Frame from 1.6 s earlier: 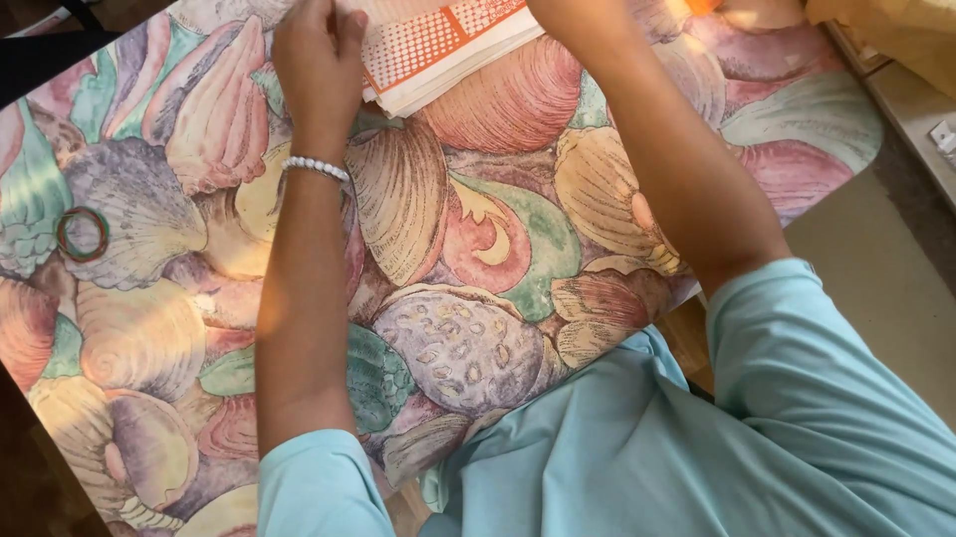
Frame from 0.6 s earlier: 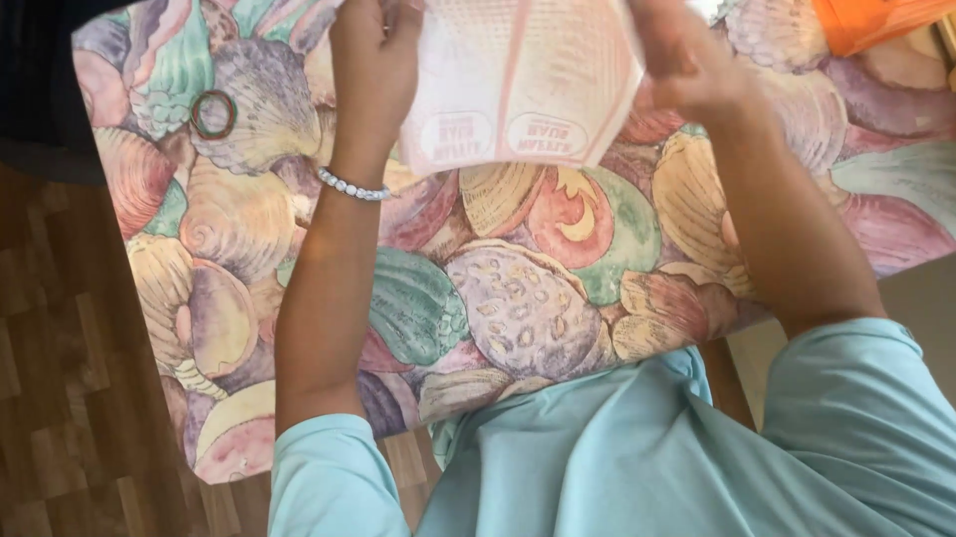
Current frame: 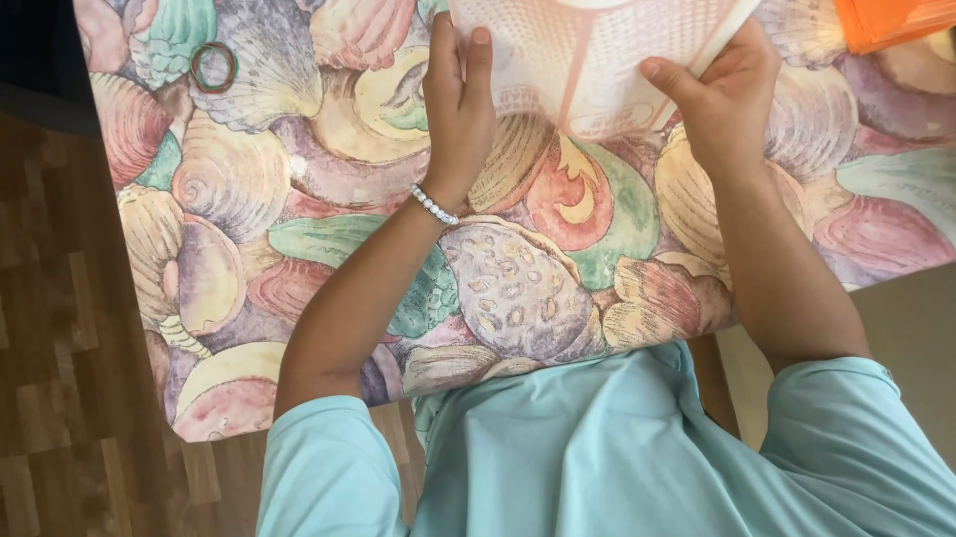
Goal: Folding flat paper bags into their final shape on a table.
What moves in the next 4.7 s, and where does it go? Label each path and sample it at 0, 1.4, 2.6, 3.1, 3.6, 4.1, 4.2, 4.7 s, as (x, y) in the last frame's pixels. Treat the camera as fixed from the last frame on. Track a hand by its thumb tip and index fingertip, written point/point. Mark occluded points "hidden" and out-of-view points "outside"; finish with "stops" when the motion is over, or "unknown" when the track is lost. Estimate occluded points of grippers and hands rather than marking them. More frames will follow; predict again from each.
white and orange printed waffle paper bag sheet: (587, 52) (589, 56) (592, 67) (593, 64) (615, 177) (583, 220) stops
left hand: (480, 33)/(478, 59) (486, 63)/(493, 72) (489, 72)/(491, 49) (485, 75)/(497, 81) (511, 179)/(510, 185) (491, 168)/(492, 149) (488, 166)/(493, 153) (486, 164)/(488, 164)
right hand: (638, 59)/(672, 21) (641, 51)/(683, 95) (645, 68)/(699, 4) unknown

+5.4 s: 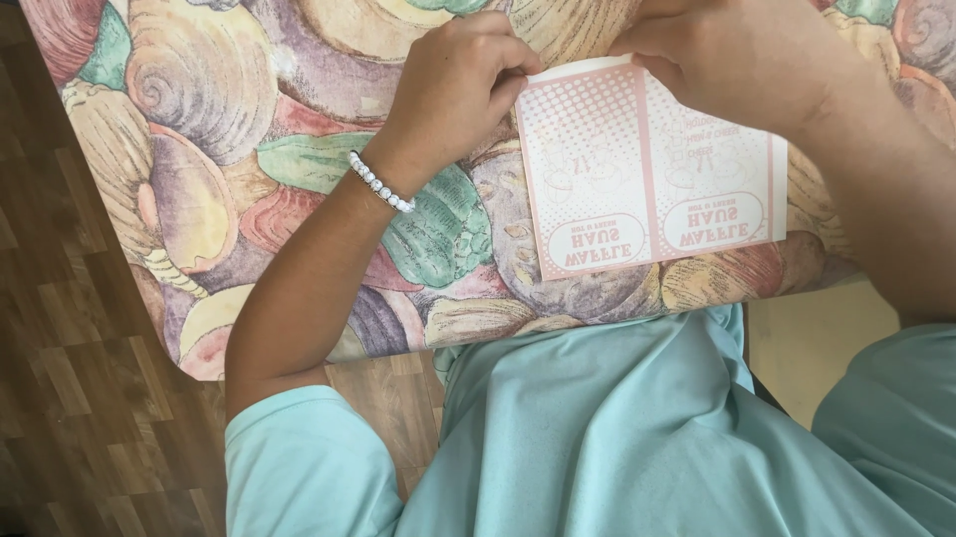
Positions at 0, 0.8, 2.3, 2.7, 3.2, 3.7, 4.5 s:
left hand: (525, 72)/(536, 74) (554, 82)/(514, 107) (522, 100)/(504, 132) (525, 100)/(511, 128) (508, 97)/(494, 105) (555, 133)/(573, 75) (557, 131)/(586, 67)
right hand: (646, 40)/(614, 42) (646, 65)/(623, 91) (647, 69)/(570, 76) (639, 64)/(553, 74) (641, 69)/(572, 78) (654, 65)/(653, 83) (695, 59)/(674, 73)

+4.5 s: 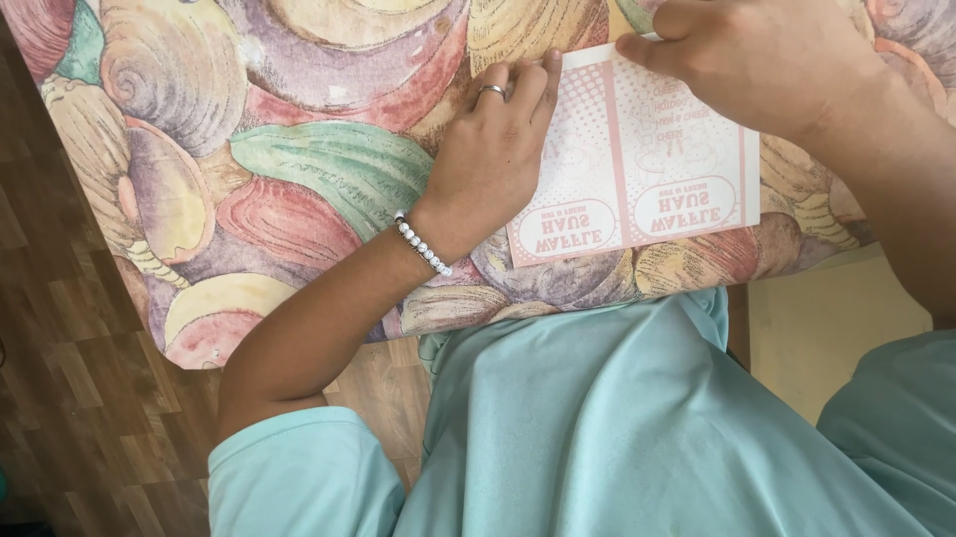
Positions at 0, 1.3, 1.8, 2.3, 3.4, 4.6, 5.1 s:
left hand: (526, 116)/(552, 50) (553, 114)/(585, 49) (549, 104)/(598, 47) (553, 103)/(626, 43) (594, 85)/(637, 31) (535, 100)/(559, 57) (531, 94)/(553, 56)
right hand: (668, 39)/(647, 54) (697, 32)/(672, 43) (708, 39)/(658, 49) (722, 20)/(715, 46) (771, 12)/(738, 35) (608, 67)/(581, 66) (757, 47)/(679, 40)

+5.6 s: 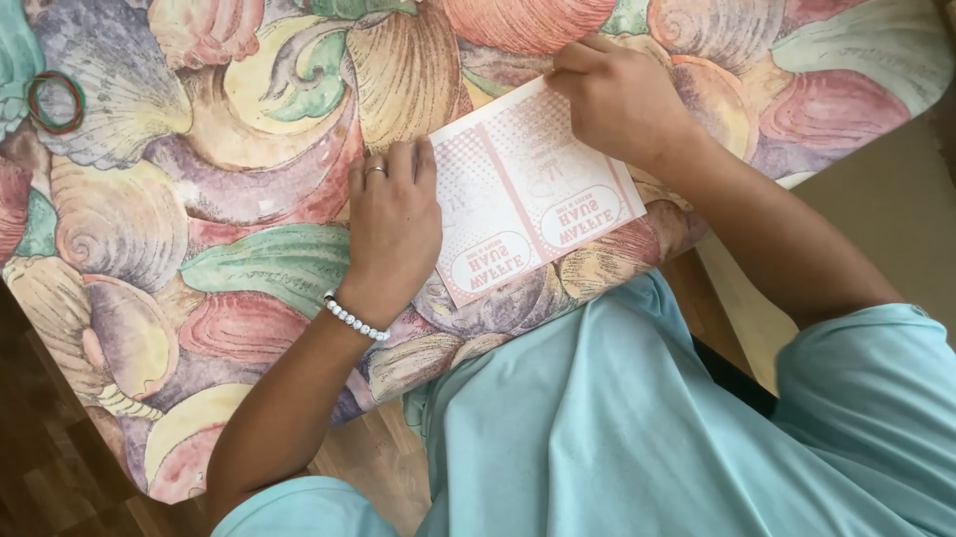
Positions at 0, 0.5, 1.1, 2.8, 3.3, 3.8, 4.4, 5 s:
white and orange printed waffle paper bag sheet: (512, 188) (509, 184) (507, 184) (503, 60) (514, 73) (500, 84) (501, 104) (516, 90)
left hand: (417, 190)/(424, 141) (419, 185)/(432, 142) (419, 181)/(429, 136) (446, 123)/(423, 164) (454, 133)/(444, 161) (458, 142)/(458, 161) (460, 145)/(448, 180) (456, 141)/(464, 152)
right hand: (584, 84)/(553, 87) (546, 101)/(524, 128) (471, 139)/(473, 151) unknown

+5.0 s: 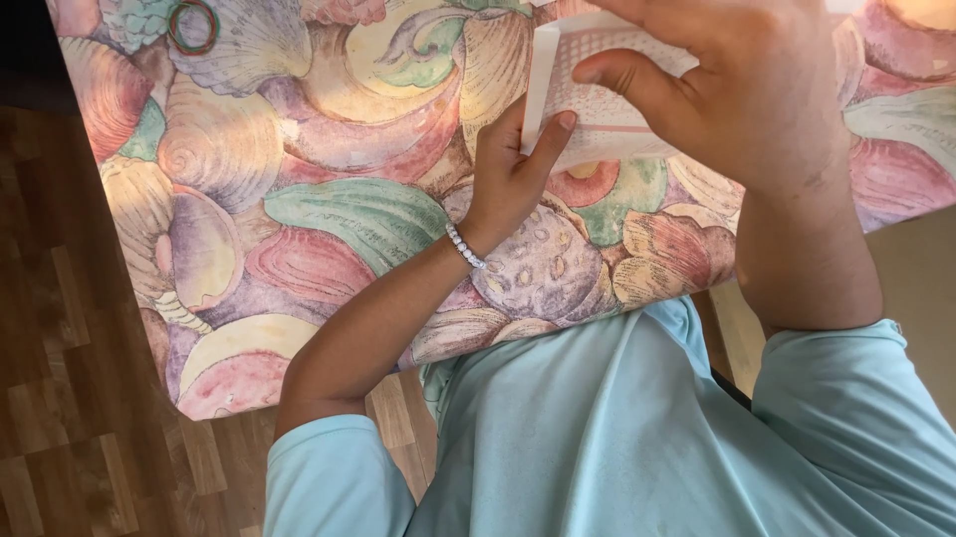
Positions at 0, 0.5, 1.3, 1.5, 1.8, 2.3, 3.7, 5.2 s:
white and orange printed waffle paper bag sheet: (635, 82) (636, 165) (569, 191) (569, 190) (572, 191) (570, 195) (572, 194) (578, 197)
left hand: (568, 118)/(567, 133) (568, 182)/(548, 153) (513, 168)/(484, 111) (513, 172)/(485, 107) (515, 174)/(485, 104) (516, 175)/(474, 104) (517, 171)/(489, 104) (514, 179)/(513, 108)
right hand: (574, 49)/outside (553, 19)/(541, 20) (493, 96)/(493, 96) (493, 100)/(498, 103) (499, 101)/(502, 105) (513, 115)/(520, 124) (530, 112)/(534, 116) (662, 77)/(648, 101)

